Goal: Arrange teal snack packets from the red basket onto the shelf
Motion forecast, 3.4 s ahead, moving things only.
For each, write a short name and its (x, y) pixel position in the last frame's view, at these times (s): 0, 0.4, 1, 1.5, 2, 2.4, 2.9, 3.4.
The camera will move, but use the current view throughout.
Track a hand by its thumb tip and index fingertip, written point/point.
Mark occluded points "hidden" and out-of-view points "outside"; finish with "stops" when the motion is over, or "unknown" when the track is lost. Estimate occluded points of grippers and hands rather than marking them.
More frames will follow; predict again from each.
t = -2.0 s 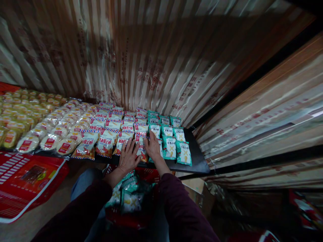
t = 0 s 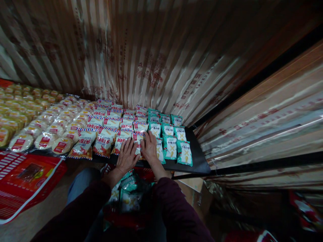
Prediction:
right hand: (143, 140)/(145, 133) (140, 152)/(141, 143) (151, 155)/(153, 146) (151, 155)/(155, 145) (150, 154)/(158, 145) (151, 152)/(158, 143) (153, 151)/(158, 142) (151, 156)/(155, 145)

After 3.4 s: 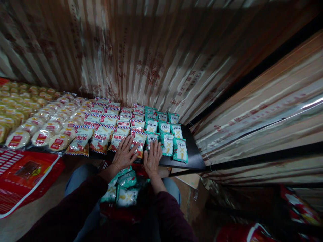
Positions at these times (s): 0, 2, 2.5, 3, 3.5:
left hand: (136, 153)/(139, 142) (124, 188)/(121, 178) (120, 179)/(118, 178) (116, 174)/(116, 175) (118, 175)/(119, 175)
right hand: (147, 152)/(151, 141) (129, 181)/(126, 177) (127, 185)/(125, 179) (132, 179)/(130, 179) (127, 186)/(128, 183)

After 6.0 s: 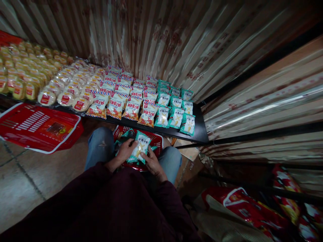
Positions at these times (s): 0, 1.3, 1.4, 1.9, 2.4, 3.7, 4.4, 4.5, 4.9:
teal and white snack packet: (141, 146) (141, 136) (140, 135) (139, 135) (140, 137) (148, 145) (143, 146) (143, 147) (143, 144)
left hand: (138, 142)/(137, 143) (145, 140)/(140, 132) (143, 137)/(140, 131) (133, 129)/(139, 131) unknown
right hand: (142, 153)/(143, 143) (140, 153)/(146, 137) (139, 154)/(145, 139) (143, 155)/(138, 149) (142, 154)/(139, 153) (155, 143)/(152, 139) (151, 141)/(150, 137) stops

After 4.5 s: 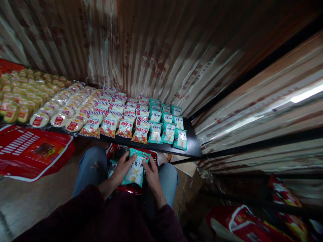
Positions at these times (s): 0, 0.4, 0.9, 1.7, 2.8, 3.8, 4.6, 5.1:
teal and white snack packet: (136, 167) (136, 164) (139, 158) (148, 149) (150, 142) (149, 144) stops
left hand: (137, 155)/(136, 154) (136, 151)/(134, 151) (139, 148)/(137, 147) (149, 148)/(146, 144) (152, 142)/(148, 137) (150, 144)/(147, 138) stops
right hand: (144, 160)/(143, 155) (144, 160)/(143, 153) (144, 159)/(143, 153) (153, 149)/(152, 144) (157, 140)/(157, 132) (157, 135)/(160, 127) (157, 137)/(162, 128) (160, 144)/(161, 137)

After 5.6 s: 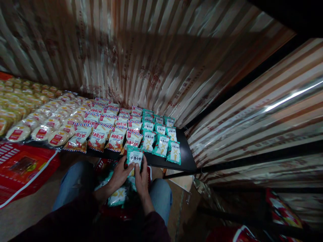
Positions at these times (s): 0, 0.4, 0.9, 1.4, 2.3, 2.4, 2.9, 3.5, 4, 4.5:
teal and white snack packet: (134, 160) (128, 158) (129, 156) (130, 152) (131, 156) (132, 158) (126, 163) (117, 162) (118, 156) (118, 162)
left hand: (133, 163)/(132, 157) (125, 160)/(124, 154) (128, 158)/(127, 152) (128, 154)/(127, 147) (129, 159)/(128, 154) (128, 160)/(128, 154) (125, 156)/(125, 156) (113, 149)/(115, 153) (112, 150)/(114, 148) (113, 159)/(113, 156)
right hand: (138, 164)/(144, 156) (131, 162)/(137, 153) (136, 154)/(139, 147) (136, 152)/(138, 143) (134, 159)/(141, 150) (134, 160)/(142, 151) (128, 165)/(136, 155) (119, 163)/(128, 153) (119, 157)/(128, 148) (119, 163)/(128, 153)

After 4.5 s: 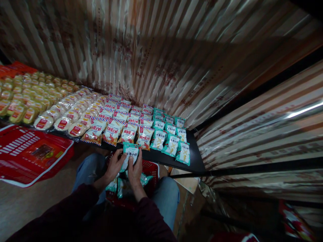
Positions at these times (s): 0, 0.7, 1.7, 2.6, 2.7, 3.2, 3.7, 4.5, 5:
teal and white snack packet: (130, 157) (163, 160) (162, 151) (162, 150) (163, 150) (175, 153) stops
left hand: (126, 154)/(126, 151) (155, 163)/(156, 157) (154, 159)/(157, 149) (149, 155)/(154, 149) (150, 156)/(155, 150) (161, 167)/(170, 159) (163, 165)/(171, 158) (169, 163)/(175, 155) (169, 163)/(177, 160)
right hand: (132, 157)/(140, 149) (164, 162)/(172, 156) (164, 153)/(171, 147) (164, 152)/(171, 146) (166, 152)/(172, 147) (177, 155)/(183, 151) (175, 155)/(183, 150) (180, 156)/(183, 149) (184, 143)/(180, 139)

